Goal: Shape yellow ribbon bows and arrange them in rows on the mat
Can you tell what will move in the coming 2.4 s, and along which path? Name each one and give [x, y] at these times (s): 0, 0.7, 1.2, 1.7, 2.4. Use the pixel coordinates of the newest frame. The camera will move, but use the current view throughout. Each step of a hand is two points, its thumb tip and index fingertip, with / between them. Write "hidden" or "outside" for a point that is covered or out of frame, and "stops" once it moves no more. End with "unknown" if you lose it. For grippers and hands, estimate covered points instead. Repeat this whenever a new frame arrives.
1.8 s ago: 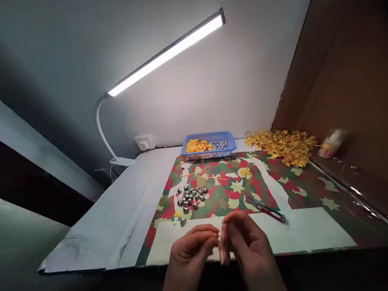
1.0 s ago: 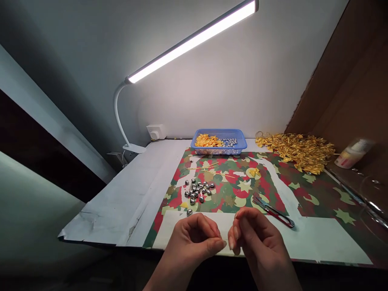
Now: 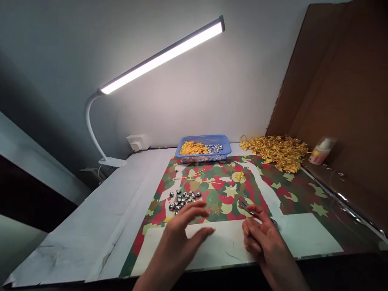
yellow ribbon bow: [239, 177] [240, 175] [240, 207] [217, 248] [207, 230]
sewing needle with thread: [242, 233] hidden hidden hidden [213, 234]
left hand: [212, 227]/[210, 220] [242, 168]/[240, 165] [242, 205]/[242, 207] [216, 240]/[217, 243] [206, 236]/[203, 226]
right hand: [248, 213]/[244, 211] [264, 204]/[264, 211] [271, 202]/[270, 205] [217, 233]/[224, 259] [218, 233]/[211, 238]

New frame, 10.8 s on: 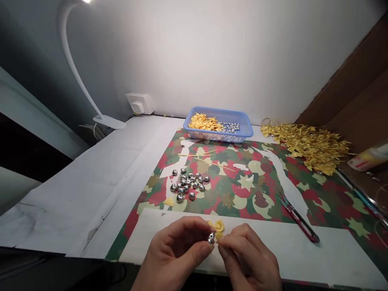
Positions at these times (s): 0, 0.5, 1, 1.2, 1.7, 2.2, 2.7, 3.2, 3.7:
silver jingle bell: [211, 238] [217, 243] [219, 240] [217, 237] [198, 234] [205, 239] [212, 235] [206, 233] [207, 235]
sewing needle with thread: hidden hidden hidden hidden [218, 244] [223, 243] [230, 241] hidden hidden
left hand: [216, 240]/[214, 230] [216, 247]/[218, 235] [215, 244]/[222, 242] [216, 241]/[222, 237] [201, 238]/[195, 226] [210, 242]/[210, 231] [215, 236]/[220, 228] [210, 234]/[206, 220] [210, 239]/[206, 224]
right hand: [224, 244]/[218, 248] [223, 244]/[218, 248] [227, 239]/[221, 239] [232, 234]/[223, 235] [232, 242]/[220, 244] [233, 237]/[221, 238] [248, 239]/[243, 251] [225, 236]/[217, 244] [225, 236]/[210, 235]

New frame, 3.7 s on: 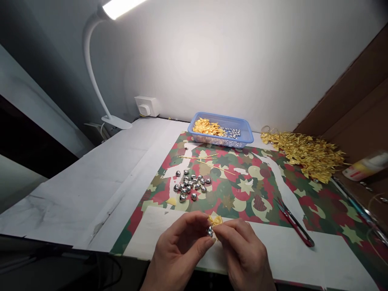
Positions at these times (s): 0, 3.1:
yellow ribbon bow: [215, 222] [224, 243]
silver jingle bell: [210, 231] [224, 257]
left hand: [212, 236]/[208, 222] [220, 251]/[220, 253]

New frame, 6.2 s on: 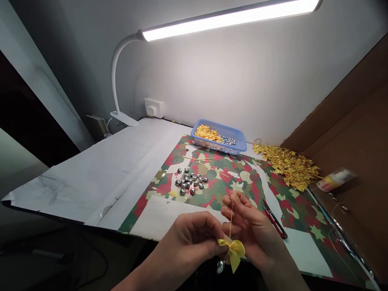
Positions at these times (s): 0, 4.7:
sewing needle with thread: [232, 212] [235, 204]
right hand: [233, 198]/[234, 198] [241, 203]/[235, 194]

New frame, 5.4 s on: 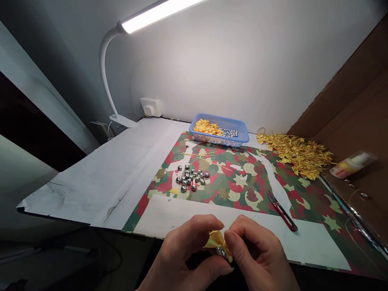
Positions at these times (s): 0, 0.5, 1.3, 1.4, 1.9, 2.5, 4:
yellow ribbon bow: [218, 242] [219, 238] [217, 235] [216, 236] [218, 249] [222, 242] [220, 209]
silver jingle bell: [221, 252] [219, 247] [216, 246] [216, 245] [210, 248] [217, 241] [219, 215]
left hand: [221, 259]/[224, 233] [221, 255]/[224, 241] [228, 248]/[224, 234] [229, 248]/[226, 236] [230, 256]/[225, 240] [228, 235]/[231, 208] [222, 162]/[221, 158]
right hand: [228, 232]/[229, 258] [226, 224]/[230, 252] [225, 225]/[226, 250] [225, 224]/[225, 249] [251, 200]/[249, 185] [229, 236]/[222, 232] unknown

